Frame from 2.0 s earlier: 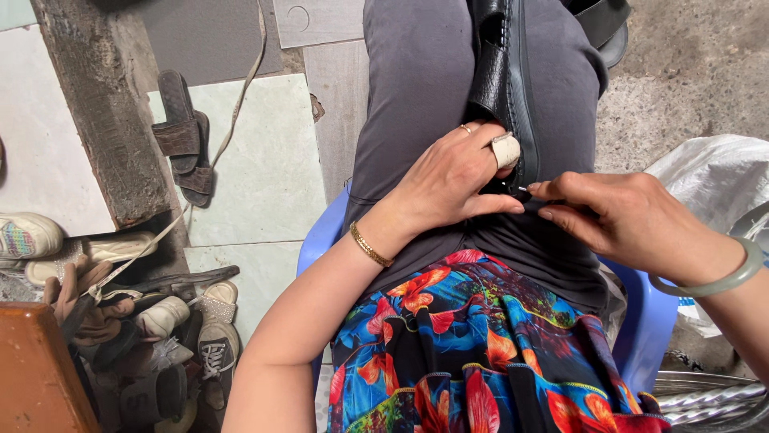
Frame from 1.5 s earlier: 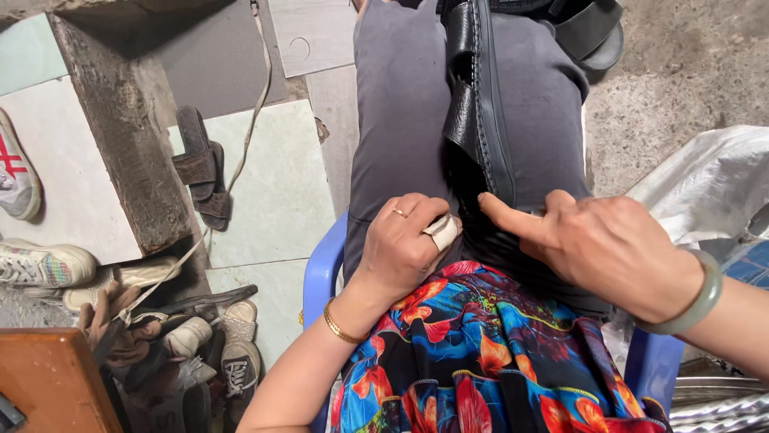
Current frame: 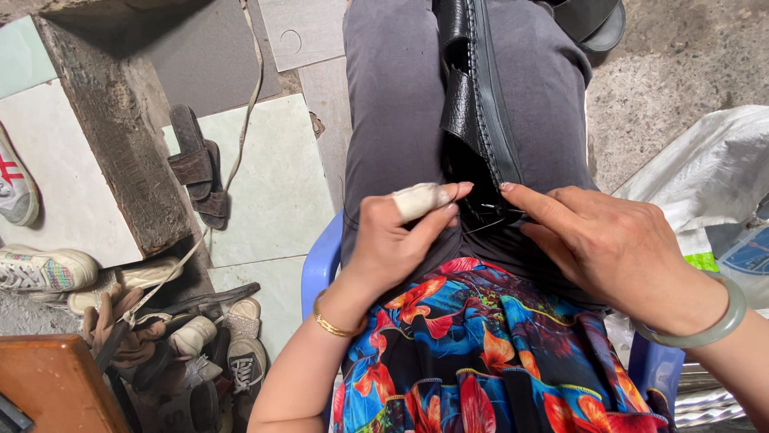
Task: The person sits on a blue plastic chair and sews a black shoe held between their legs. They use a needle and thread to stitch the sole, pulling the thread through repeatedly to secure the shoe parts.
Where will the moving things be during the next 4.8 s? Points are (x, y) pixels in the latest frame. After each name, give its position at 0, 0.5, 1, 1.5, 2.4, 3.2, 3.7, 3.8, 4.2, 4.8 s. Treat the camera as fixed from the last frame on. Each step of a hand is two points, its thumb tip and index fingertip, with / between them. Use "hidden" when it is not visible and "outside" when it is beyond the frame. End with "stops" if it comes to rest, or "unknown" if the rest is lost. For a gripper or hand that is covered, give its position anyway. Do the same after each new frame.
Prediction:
wooden-handled stitching awl: (519, 213) (516, 220) (545, 227) (579, 235) hidden hidden (533, 190) (518, 195) (516, 204) (519, 194)
black thread: (483, 225) (481, 228) (579, 231) (468, 201) (473, 223) (453, 196) (361, 197) (385, 202) (349, 195) (349, 195)
left hand: (453, 217)/(469, 198) (476, 241)/(484, 205) (485, 222)/(516, 193) (395, 191)/(391, 181) (433, 285)/(416, 280) outside (257, 188)/(261, 192) (259, 180)/(253, 176) (501, 241)/(459, 193) (511, 224)/(472, 181)
right hand: (531, 234)/(511, 193) (557, 249)/(512, 200) (712, 287)/(661, 243) (545, 238)/(553, 225) unknown

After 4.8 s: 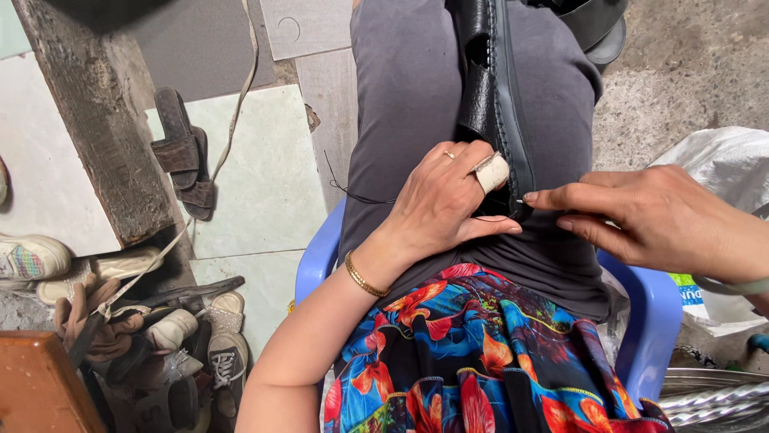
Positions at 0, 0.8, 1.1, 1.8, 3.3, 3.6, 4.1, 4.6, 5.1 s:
wooden-handled stitching awl: (531, 204) (526, 216) (532, 214) (740, 263) (587, 200) (595, 188) (584, 166) (603, 200) (563, 202)
black thread: (361, 197) (398, 203) (376, 204) (374, 203) (483, 199) (488, 202) (427, 148) (467, 190) (472, 180)
left hand: (525, 236)/(485, 190) (496, 288)/(482, 280) (484, 222)/(491, 200) (510, 216)/(531, 192) (411, 164)/(439, 147) (461, 194)/(462, 176) (358, 107)/(390, 87) (379, 43)/(423, 41) (441, 9)/(475, 5)
right hand: (568, 227)/(531, 204) (540, 238)/(525, 194) (543, 231)/(527, 191) (725, 273)/(657, 233) (548, 208)/(543, 185) (549, 193)/(555, 196) (552, 163)/(567, 180) (544, 208)/(557, 212) (518, 194)/(535, 222)

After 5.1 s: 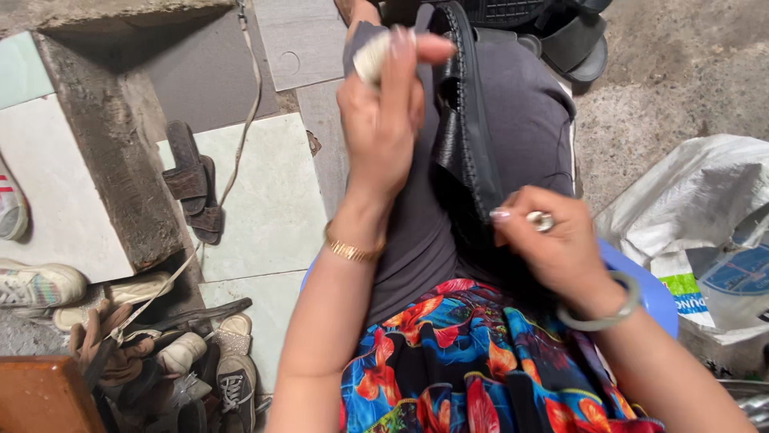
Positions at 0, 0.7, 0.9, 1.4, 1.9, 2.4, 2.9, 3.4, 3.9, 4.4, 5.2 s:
black leather sandal: (464, 130) (464, 130) (466, 135) (469, 131) (470, 125) (476, 131) (476, 138) (476, 142) (466, 141) (474, 148) (467, 142)
wooden-handled stitching awl: (541, 221) (512, 223) (511, 224) (504, 222) (502, 232) (499, 242) (508, 241) (553, 273) (599, 306) (509, 269) hidden
black thread: (454, 204) (458, 230) (352, 193) (352, 193) (352, 193) (385, 206) (382, 209) (385, 216) (376, 204) (382, 205) (380, 210)
left hand: (411, 63)/(442, 56) (324, 211)/(303, 193) (487, 260)/(452, 211) (504, 255)/(456, 216) (502, 256)/(459, 211) (466, 281)/(457, 267) (457, 244)/(463, 228) (483, 255)/(497, 219) (435, 232)/(468, 211) (477, 248)/(476, 218) (450, 253)/(484, 212)
right hand: (499, 215)/(517, 240) (573, 251)/(524, 214) (571, 257)/(521, 216) (549, 254)/(511, 216) (516, 246)/(506, 232) (512, 268)/(517, 253) (510, 265)/(500, 217) (585, 283)/(525, 240) (609, 324)/(571, 283) (512, 284)/(511, 261) (589, 235)/(575, 198)

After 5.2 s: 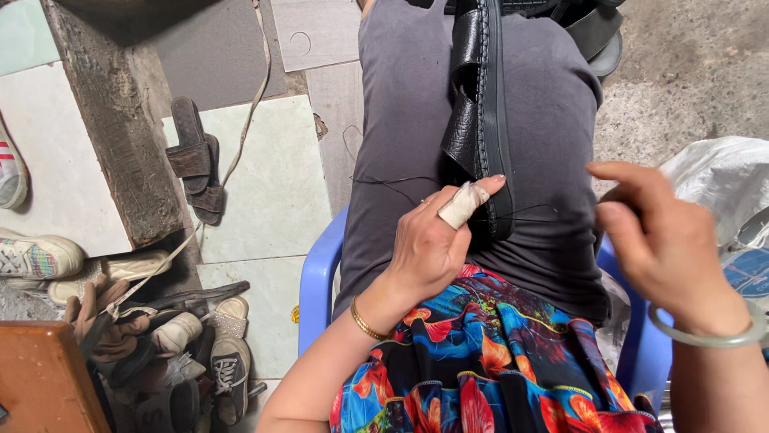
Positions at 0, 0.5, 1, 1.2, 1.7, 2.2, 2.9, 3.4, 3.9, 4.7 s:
black leather sandal: (483, 115) (476, 108) (463, 142) (466, 134) (465, 134) (460, 134) (439, 121) (443, 127) (443, 129) (448, 130)
wooden-handled stitching awl: hidden hidden (717, 217) (588, 232) (661, 233) (525, 229) (419, 226) (437, 235) (465, 233) (470, 239)
black thread: (390, 182) (463, 195) (573, 217) (353, 172) (517, 251) (393, 233) (324, 213) stops
left hand: (460, 228)/(498, 185) (500, 227)/(491, 196) (452, 267)/(434, 206) (469, 262)/(456, 199) (479, 271)/(486, 226) (312, 241)/(262, 196) (422, 247)/(411, 214) (445, 258)/(416, 211) (459, 262)/(417, 199) (459, 258)/(424, 195)

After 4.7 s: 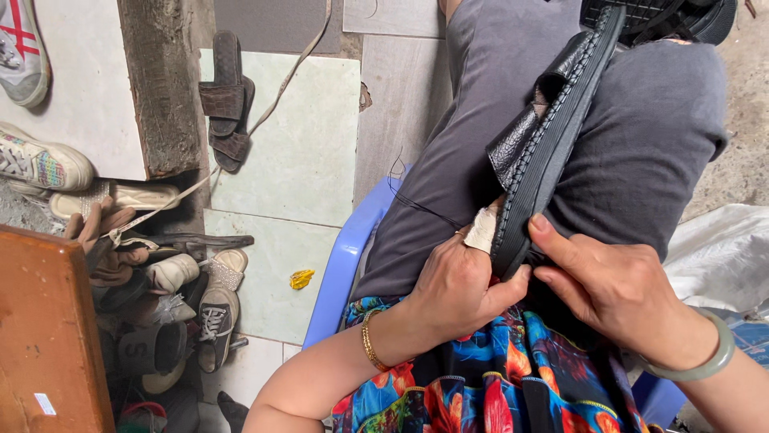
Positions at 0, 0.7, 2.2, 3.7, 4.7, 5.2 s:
black leather sandal: (553, 140) (554, 141) (564, 149) (573, 140) (564, 144) (561, 143)
wooden-handled stitching awl: (538, 256) (540, 251) (536, 259) (737, 284) (598, 260) (533, 250)
black thread: (421, 207) (421, 207) (432, 213) (606, 262) (424, 194) (424, 194)
left hand: (526, 274)/(508, 201) (526, 280)/(506, 204) (479, 271)/(495, 221) (532, 270)/(526, 184) (521, 270)/(491, 201) (515, 269)/(491, 192)
right hand: (545, 280)/(541, 229) (530, 273)/(541, 224) (526, 280)/(538, 231) (701, 292)/(703, 274) (611, 291)/(603, 235) (558, 291)/(538, 249)

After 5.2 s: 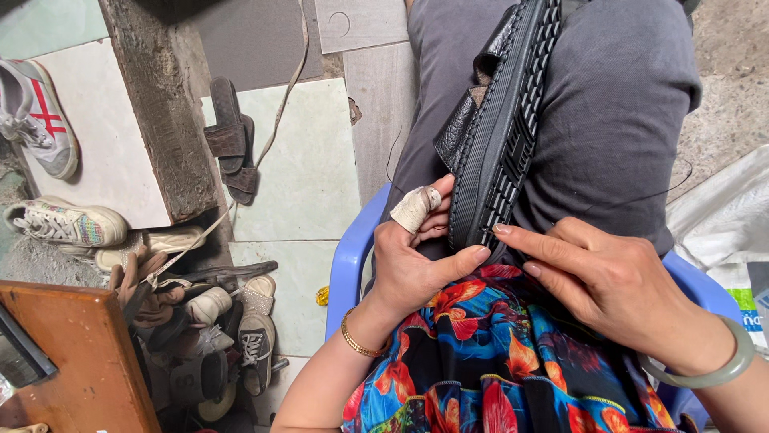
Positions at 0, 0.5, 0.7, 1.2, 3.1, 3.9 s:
black leather sandal: (500, 127) (497, 124) (498, 119) (500, 131) (510, 127) (548, 123)
wooden-handled stitching awl: (500, 236) (525, 236) (510, 235) (521, 240) hidden (685, 313)
black thread: (643, 196) (643, 196) (643, 196) (643, 196) (604, 200) hidden
left hand: (484, 258)/(450, 186) (499, 269)/(460, 189) (498, 264)/(455, 188) (466, 279)/(450, 213) (516, 263)/(477, 176) (592, 266)/(558, 154)
right hand: (532, 274)/(503, 235) (529, 262)/(518, 226) (534, 246)/(498, 212) (518, 259)/(522, 200) (759, 223)/(742, 217) (743, 267)/(713, 304)

